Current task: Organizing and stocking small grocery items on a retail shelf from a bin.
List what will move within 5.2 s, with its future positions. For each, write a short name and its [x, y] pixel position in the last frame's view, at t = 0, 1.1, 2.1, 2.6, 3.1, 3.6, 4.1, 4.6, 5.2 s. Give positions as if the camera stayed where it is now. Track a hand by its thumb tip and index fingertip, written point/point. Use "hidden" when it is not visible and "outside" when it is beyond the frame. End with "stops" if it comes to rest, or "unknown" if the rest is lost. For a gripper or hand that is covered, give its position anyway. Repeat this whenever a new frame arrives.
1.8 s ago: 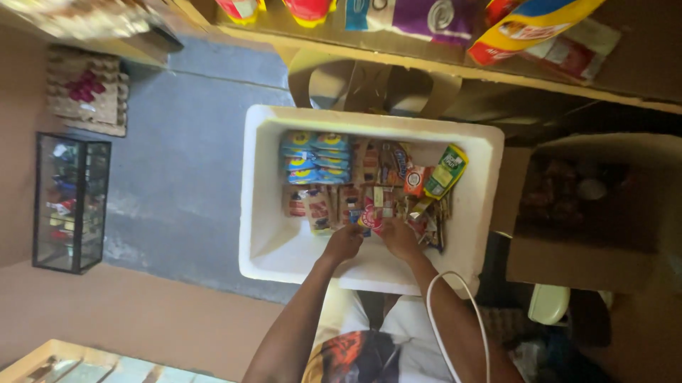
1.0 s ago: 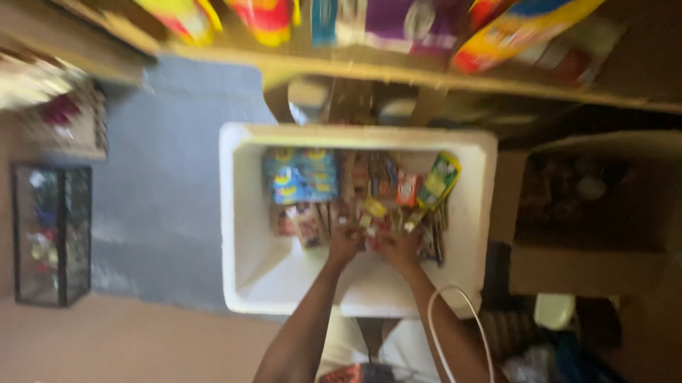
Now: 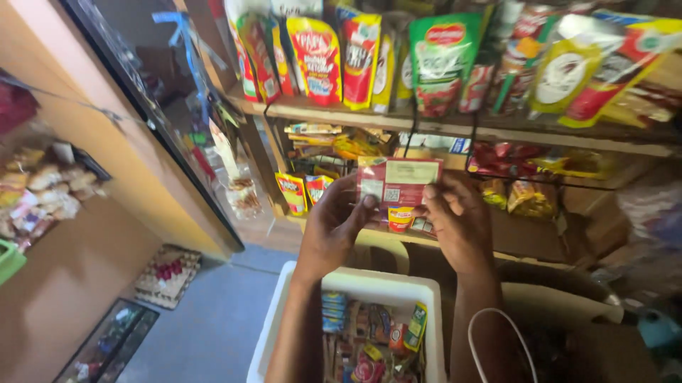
yellow oyster sauce sachet with red back: [399, 183] [466, 195] [450, 235] [455, 257] [461, 264] [463, 261] [427, 229] [426, 230] [531, 156]
left hand: [372, 203]/[367, 175] [469, 256]/[458, 204] [449, 259]/[433, 227] [448, 263]/[443, 237] [428, 248]/[431, 233] [431, 253]/[440, 239] [397, 246]/[391, 234] [389, 244]/[389, 224] [493, 185]/[496, 146]
right hand: [430, 194]/[425, 182] [483, 253]/[498, 227] [483, 254]/[486, 229] [498, 254]/[485, 234] [491, 255]/[482, 236] [490, 246]/[494, 226] [459, 262]/[460, 236] [457, 252]/[464, 225] [567, 185]/[573, 154]

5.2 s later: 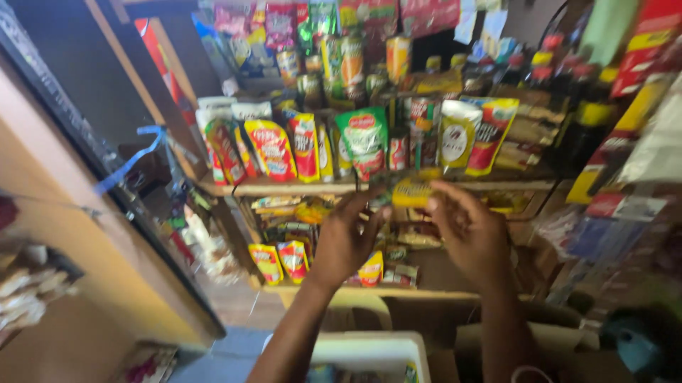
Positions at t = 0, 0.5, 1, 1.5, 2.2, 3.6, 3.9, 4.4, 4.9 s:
yellow oyster sauce sachet with red back: [405, 190] [432, 76] [432, 74] [434, 73] stops
left hand: [386, 213]/[381, 187] [415, 85]/[420, 60] [396, 97]/[411, 72] [402, 103]/[414, 66] [395, 126]/[402, 87] outside outside outside outside
right hand: [432, 205]/[433, 185] [449, 74]/[448, 64] [442, 97]/[441, 70] [452, 97]/[447, 68] [466, 120]/[459, 81] outside outside outside outside

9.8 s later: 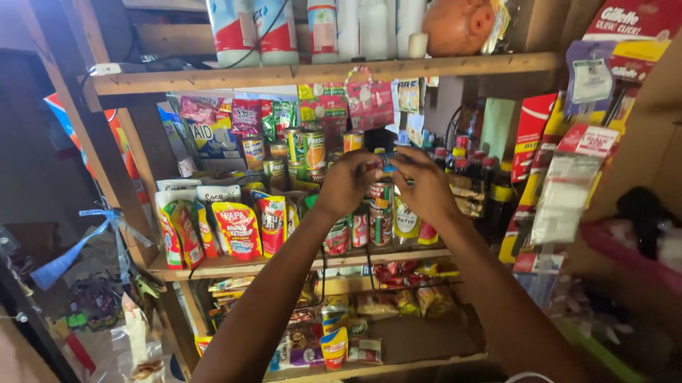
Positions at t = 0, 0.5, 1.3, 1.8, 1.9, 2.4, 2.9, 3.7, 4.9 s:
left hand: [381, 174]/[376, 159] [384, 166]/[379, 152] [374, 369]/[380, 354] outside outside outside outside outside outside
right hand: [395, 175]/[392, 158] [397, 168]/[391, 146] [404, 361]/[400, 344] outside outside outside outside outside outside

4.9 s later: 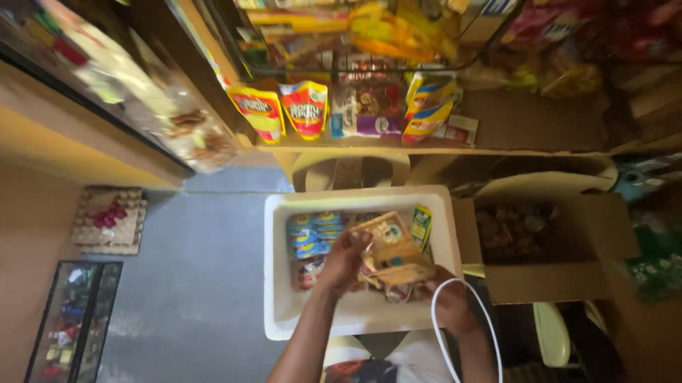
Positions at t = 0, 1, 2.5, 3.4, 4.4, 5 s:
strip of tan coffee sachets: [390, 249] [461, 240] [452, 247] [454, 294] [450, 245] [465, 268]
left hand: [369, 239]/[371, 231] [474, 214]/[480, 175] [443, 269]/[437, 196] [459, 253]/[459, 241] [410, 243]/[419, 209] [442, 299]/[426, 194]
right hand: [435, 283]/[425, 274] [544, 219]/[535, 182] [532, 252]/[516, 211] [537, 259]/[509, 238] [500, 266]/[505, 232] [507, 278]/[505, 283]

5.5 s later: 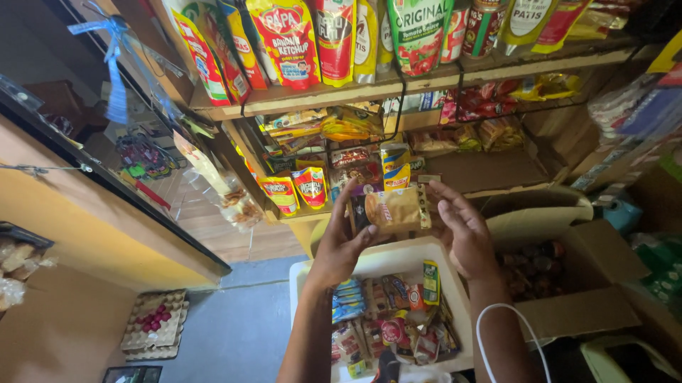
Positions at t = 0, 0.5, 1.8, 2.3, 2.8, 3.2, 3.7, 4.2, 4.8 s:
strip of tan coffee sachets: [394, 211] [398, 212] [386, 234] [412, 223] [551, 121] outside outside outside hidden
left hand: [377, 229]/[357, 181] [367, 210]/[366, 188] [382, 222]/[375, 206] [413, 229]/[407, 217] [543, 146]/[517, 112] outside outside outside [537, 185]/[535, 181]
right hand: [441, 207]/[430, 187] [429, 200]/[415, 193] [394, 258]/[392, 247] [424, 239]/[430, 206] [549, 167]/[571, 124] outside outside outside [563, 182]/[553, 178]

